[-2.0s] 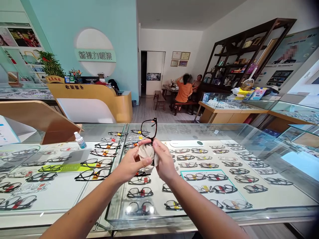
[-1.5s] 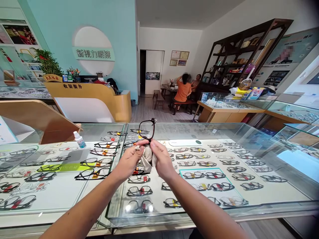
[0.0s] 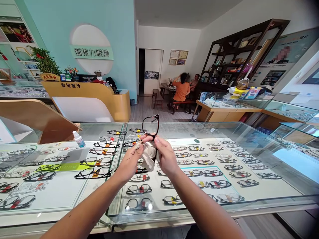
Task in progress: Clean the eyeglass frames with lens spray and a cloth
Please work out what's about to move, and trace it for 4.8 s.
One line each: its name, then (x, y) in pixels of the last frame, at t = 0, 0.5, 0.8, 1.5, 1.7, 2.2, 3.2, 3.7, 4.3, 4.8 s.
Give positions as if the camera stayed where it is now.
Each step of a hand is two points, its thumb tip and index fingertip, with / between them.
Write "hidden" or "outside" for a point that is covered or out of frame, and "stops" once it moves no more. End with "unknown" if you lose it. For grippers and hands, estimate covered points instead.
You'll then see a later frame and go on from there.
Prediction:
black-framed eyeglasses: (151, 137) (172, 124) (171, 124) (156, 139) (155, 144) (152, 151) (147, 141) (147, 96) (145, 97) (146, 94)
beige cleaning cloth: (148, 155) (165, 183) (177, 195) stops
left hand: (144, 144)/(150, 149) (164, 171)/(165, 174) (169, 196)/(174, 190) (132, 139)/(135, 145) (141, 146)/(136, 134) (145, 154)/(139, 138) (141, 150)/(128, 134) (139, 117)/(104, 94) (136, 112)/(111, 89) (132, 108)/(113, 90)
right hand: (155, 137)/(144, 142) (175, 123)/(166, 125) (175, 123)/(165, 127) (158, 137)/(154, 149) (156, 142)/(153, 155) (155, 150)/(154, 163) (163, 135)/(160, 133) (160, 114)/(178, 82) (160, 110)/(171, 90) (164, 108)/(175, 88)

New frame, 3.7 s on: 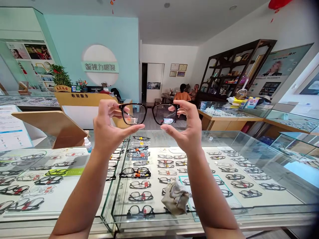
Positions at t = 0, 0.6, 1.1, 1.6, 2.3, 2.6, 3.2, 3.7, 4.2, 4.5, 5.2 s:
left hand: (144, 127)/(120, 110) (141, 123)/(124, 106) (138, 120)/(125, 106) (136, 118)/(126, 104) (137, 119)/(129, 106) (137, 119)/(129, 105) (137, 120)/(125, 107) stops
right hand: (159, 125)/(171, 103) (159, 122)/(167, 107) (162, 120)/(170, 105) (161, 120)/(169, 107) (160, 121)/(169, 106) (160, 121)/(169, 106) (162, 120)/(164, 105) (161, 121)/(165, 107) (159, 121)/(167, 109) stops

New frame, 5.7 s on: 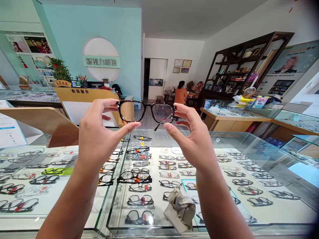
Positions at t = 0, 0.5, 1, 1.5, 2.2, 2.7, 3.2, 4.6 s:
black-framed eyeglasses: (148, 111) (148, 110) (148, 107) (153, 113) (155, 113) (155, 114) (155, 115) (161, 116)
left hand: (139, 123)/(119, 102) (140, 124)/(122, 98) (146, 127)/(116, 93) (151, 132)/(112, 101) (151, 130)/(121, 94) (150, 132)/(122, 96) (151, 131)/(122, 94) (155, 132)/(130, 103)
right hand: (165, 124)/(171, 105) (165, 124)/(177, 102) (174, 120)/(180, 96) (187, 110)/(180, 97) (193, 112)/(187, 107) (196, 114)/(191, 108) (197, 115)/(192, 110) (193, 109)/(191, 110)

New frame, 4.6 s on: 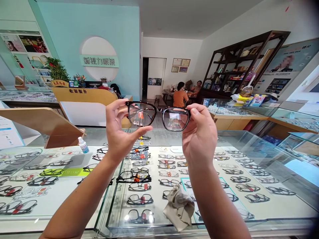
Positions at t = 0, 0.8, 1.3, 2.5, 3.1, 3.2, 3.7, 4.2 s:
black-framed eyeglasses: (159, 116) (154, 125) (154, 129) (150, 122) (140, 162) (139, 165) (136, 167) (136, 166)
left hand: (153, 131)/(128, 102) (148, 131)/(137, 104) (149, 135)/(144, 104) (147, 122)/(144, 125) (140, 158)/(139, 160) (139, 161)/(139, 162) (136, 165)/(136, 166) (135, 156)/(136, 156)
right hand: (190, 108)/(189, 109) (167, 118)/(164, 119) (158, 125)/(156, 130) (149, 133)/(144, 127) (160, 147)/(164, 152) (161, 148)/(165, 152) (160, 150)/(163, 152) (162, 152)/(165, 153)

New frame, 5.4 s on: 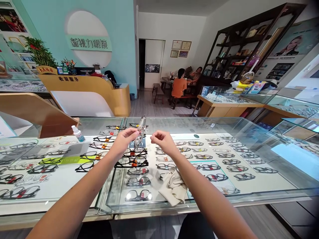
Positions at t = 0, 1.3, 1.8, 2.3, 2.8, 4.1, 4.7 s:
clear-framed eyeglasses: (141, 133) (147, 135) (146, 134) (142, 132) (147, 135) (142, 134) (145, 132)
left hand: (141, 132)/(140, 133) (146, 137)/(142, 137) (141, 135)/(139, 135) (138, 134)/(134, 136) (146, 138)/(145, 139) (141, 134)/(140, 134) (143, 135)/(143, 136)
right hand: (149, 137)/(153, 140) (148, 139)/(152, 140) (154, 135)/(155, 136) (162, 127)/(162, 128) (149, 137)/(156, 124) (146, 141)/(147, 129) (142, 143)/(141, 137)

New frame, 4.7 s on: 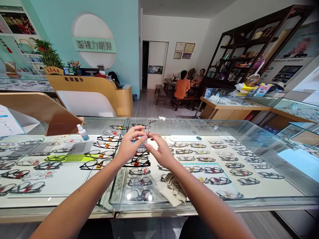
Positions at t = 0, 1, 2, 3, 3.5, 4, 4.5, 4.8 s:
clear-framed eyeglasses: (148, 133) (160, 130) (146, 138) (157, 132) (158, 131) (159, 130) (160, 128) (171, 122)
small white spray bottle: (83, 133) (80, 130) (135, 138) (109, 122) (88, 124) (87, 129) (88, 130) (95, 133)
left hand: (146, 136)/(146, 136) (93, 128)/(84, 123) (139, 129)/(136, 142) (116, 117)/(114, 124) (96, 123)/(93, 125) (94, 133)/(90, 130) (96, 129)/(85, 123) (138, 133)/(135, 138)
right hand: (145, 144)/(144, 137) (154, 135)/(153, 128) (146, 148)/(137, 147) (156, 134)/(148, 132) (159, 132)/(151, 130) (159, 132)/(152, 130) (162, 129)/(154, 127) (171, 123)/(163, 121)

